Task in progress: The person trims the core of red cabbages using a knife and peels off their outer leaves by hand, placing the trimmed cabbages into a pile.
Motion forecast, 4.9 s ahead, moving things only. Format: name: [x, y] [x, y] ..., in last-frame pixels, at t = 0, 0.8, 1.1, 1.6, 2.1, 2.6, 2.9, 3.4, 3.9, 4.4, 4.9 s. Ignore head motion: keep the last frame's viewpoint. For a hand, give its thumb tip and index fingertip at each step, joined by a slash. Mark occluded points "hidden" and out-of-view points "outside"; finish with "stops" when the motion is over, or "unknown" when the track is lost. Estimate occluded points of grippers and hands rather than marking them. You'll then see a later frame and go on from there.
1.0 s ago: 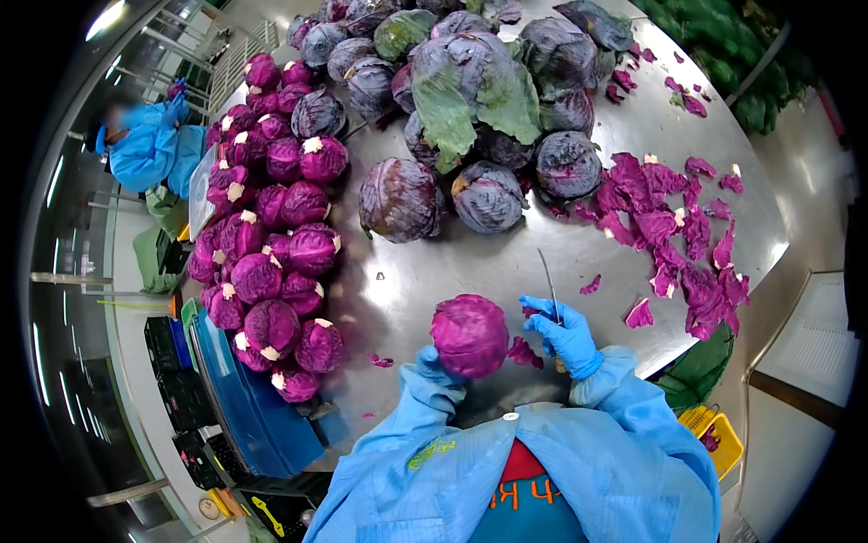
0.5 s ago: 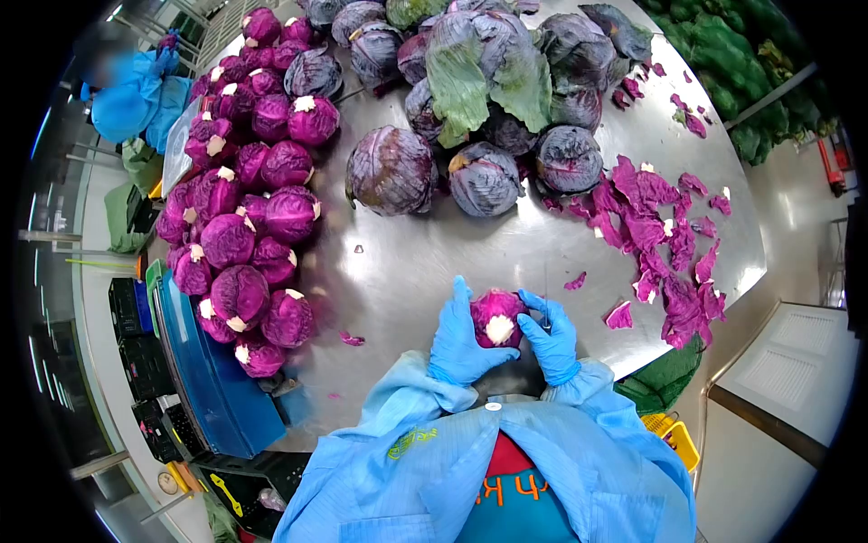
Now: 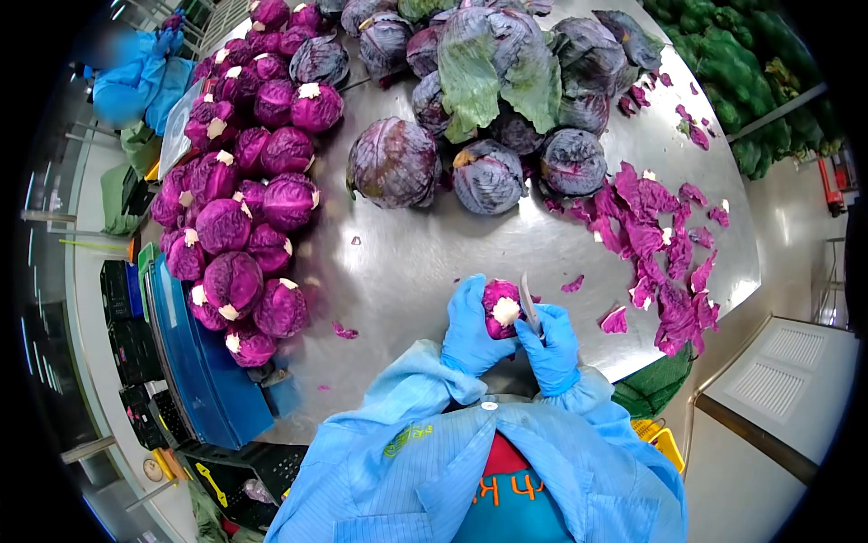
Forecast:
small peeled red cabbage: [500, 310] [514, 299] [511, 295] [506, 308] [415, 290] [308, 246] stops
curved knife: [529, 310] [527, 312] [531, 292] [609, 255] [560, 305] [540, 305] [515, 315] [599, 274] [609, 257] hidden hidden
large dark red cabbage: [393, 163] [393, 163] [393, 163] [393, 163] [393, 163] [393, 163] [393, 163] [393, 163] [388, 157] [371, 156] [374, 177]
left hand: [520, 339]/[479, 279] [529, 327]/[501, 272] [528, 320]/[501, 274] [523, 336]/[490, 277] [437, 313]/[379, 277] [329, 249]/[270, 242] [329, 258]/[281, 239] [470, 276]/[443, 241] [412, 195]/[365, 121] [384, 173]/[319, 144] [333, 213]/[354, 186]
right hand: [519, 325]/[530, 308] [534, 329]/[550, 336] [527, 307]/[544, 318] [624, 249]/[587, 281] [549, 304]/[534, 321] [525, 310]/[518, 314] [499, 321]/[492, 299] [583, 268]/[588, 245] [601, 253]/[580, 255] [597, 258]/[581, 247] [597, 253]/[577, 247]

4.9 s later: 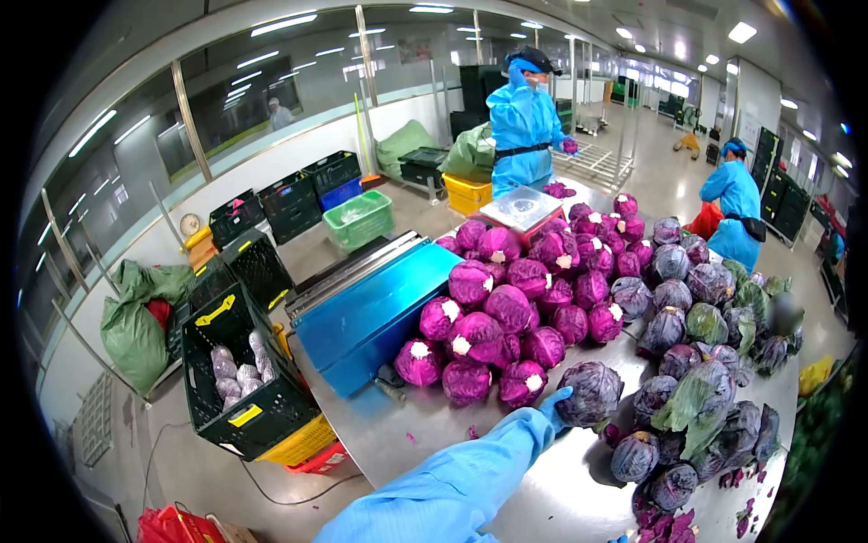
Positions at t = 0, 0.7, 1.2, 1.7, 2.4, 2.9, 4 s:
curved knife: hidden hidden outside outside outside [554, 542] [575, 529]
large dark red cabbage: [589, 394] outside outside [538, 540] [539, 540] [528, 529] [505, 513]
left hand: [570, 389]/[583, 388] [543, 520]/[540, 535] outside outside/[587, 525] outside/[589, 525] outside/[571, 506] [517, 510]/[529, 498]
right hand: outside/[619, 535] outside outside outside outside outside [563, 536]/[563, 530]

